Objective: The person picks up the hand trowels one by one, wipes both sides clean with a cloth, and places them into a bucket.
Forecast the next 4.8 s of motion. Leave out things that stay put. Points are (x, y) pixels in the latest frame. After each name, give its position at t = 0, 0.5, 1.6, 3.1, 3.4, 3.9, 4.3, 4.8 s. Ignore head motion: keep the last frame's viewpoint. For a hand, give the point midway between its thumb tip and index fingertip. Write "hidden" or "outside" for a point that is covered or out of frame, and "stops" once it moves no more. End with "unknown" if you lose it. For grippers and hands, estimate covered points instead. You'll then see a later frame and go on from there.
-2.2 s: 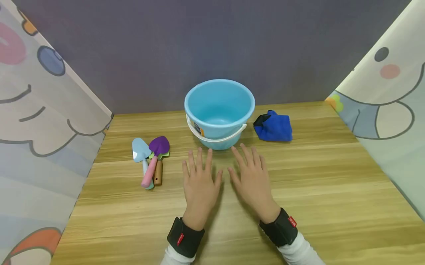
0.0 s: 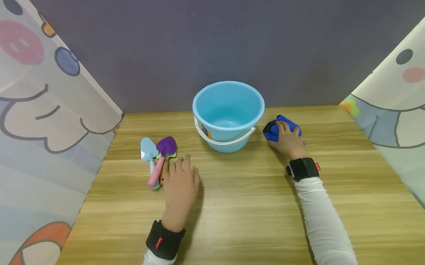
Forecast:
purple trowel with pink handle: (163, 157) (163, 157) (166, 155) (213, 121) (210, 120) (212, 123) (208, 129) hidden
blue cloth with black trim: (283, 130) (283, 130) (282, 130) (278, 131) (281, 122) (277, 93) (233, 107) (222, 110)
left hand: (190, 164) (156, 167) (159, 165) (205, 133) (202, 132) (206, 132) (207, 133) (202, 134)
right hand: (275, 131) (275, 130) (274, 130) (281, 132) (289, 120) (284, 93) (232, 114) (211, 133)

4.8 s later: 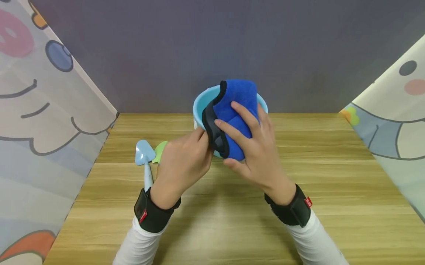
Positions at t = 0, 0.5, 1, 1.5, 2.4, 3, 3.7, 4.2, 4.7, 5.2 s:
purple trowel with pink handle: hidden hidden hidden hidden (217, 145) (224, 141) (227, 140) (229, 142) stops
blue cloth with black trim: (232, 118) (236, 124) (237, 124) (241, 121) (244, 118) (253, 119) (258, 119) (260, 120) (266, 121) (273, 118)
left hand: (205, 141) (207, 147) (207, 151) (210, 149) (217, 141) (221, 142) stops
right hand: (217, 141) (216, 148) (220, 146) (227, 140) (233, 132) (243, 128) (247, 125) (249, 129) (255, 126) (262, 122)

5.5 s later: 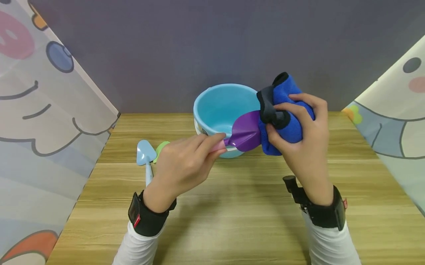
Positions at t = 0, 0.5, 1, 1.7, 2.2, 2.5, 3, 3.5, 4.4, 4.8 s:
purple trowel with pink handle: (231, 141) (230, 139) (226, 135) (212, 124) (215, 131) (218, 130) (218, 140) hidden hidden hidden
blue cloth with black trim: (284, 113) (290, 113) (300, 110) (308, 105) (310, 106) (309, 108) (258, 119) (235, 125) (233, 133) (234, 132)
left hand: (223, 143) (222, 141) (219, 138) (202, 131) (203, 139) (204, 139) (210, 147) (202, 143) (207, 143) (210, 143)
right hand: (273, 118) (281, 115) (297, 109) (309, 104) (310, 111) (307, 116) (248, 133) (231, 129) (216, 151) (223, 146)

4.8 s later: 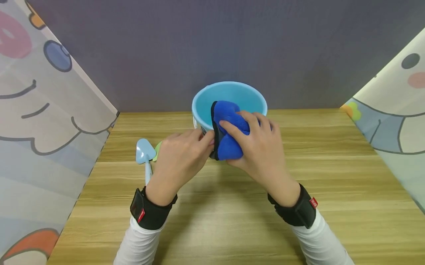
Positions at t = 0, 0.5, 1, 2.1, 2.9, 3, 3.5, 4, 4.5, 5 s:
purple trowel with pink handle: hidden hidden hidden (209, 138) (211, 137) (211, 137) (215, 136) (219, 134) stops
blue cloth with black trim: (232, 130) (232, 122) (229, 125) (238, 122) (239, 122) (239, 122) (242, 124) (247, 125) (254, 124) (258, 124)
left hand: (208, 140) (203, 139) (199, 139) (207, 139) (203, 140) (204, 140) (204, 142) stops
right hand: (222, 143) (218, 145) (214, 147) (224, 138) (226, 136) (226, 137) (230, 136) (237, 133) (246, 129) (252, 126)

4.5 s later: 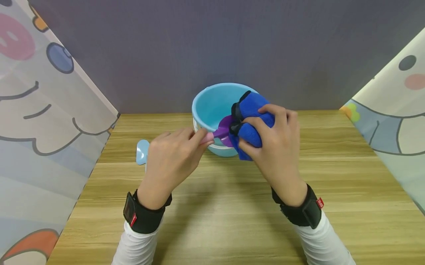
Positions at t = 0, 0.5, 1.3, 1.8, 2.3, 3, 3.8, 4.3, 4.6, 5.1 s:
purple trowel with pink handle: (220, 132) (220, 132) (217, 132) (216, 132) (216, 132) (214, 132) (209, 127) (213, 130) (216, 132) (212, 138)
blue cloth with black trim: (253, 124) (257, 125) (257, 130) (258, 130) (259, 130) (288, 118) (294, 115) (302, 114) (298, 115) (242, 132)
left hand: (202, 143) (201, 143) (200, 141) (198, 142) (198, 144) (200, 141) (193, 139) (200, 137) (202, 140) (207, 143)
right hand: (245, 129) (251, 126) (254, 124) (254, 124) (257, 123) (289, 107) (295, 104) (306, 101) (303, 105) (233, 139)

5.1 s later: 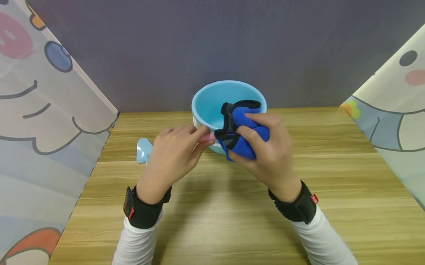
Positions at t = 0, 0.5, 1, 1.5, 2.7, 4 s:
purple trowel with pink handle: (212, 136) (211, 137) (214, 136) (215, 134) (220, 133) (220, 131)
blue cloth with black trim: (242, 130) (240, 129) (241, 131) (241, 130) (246, 128) (254, 125)
right hand: (233, 137) (229, 137) (233, 134) (233, 132) (240, 126) (249, 121)

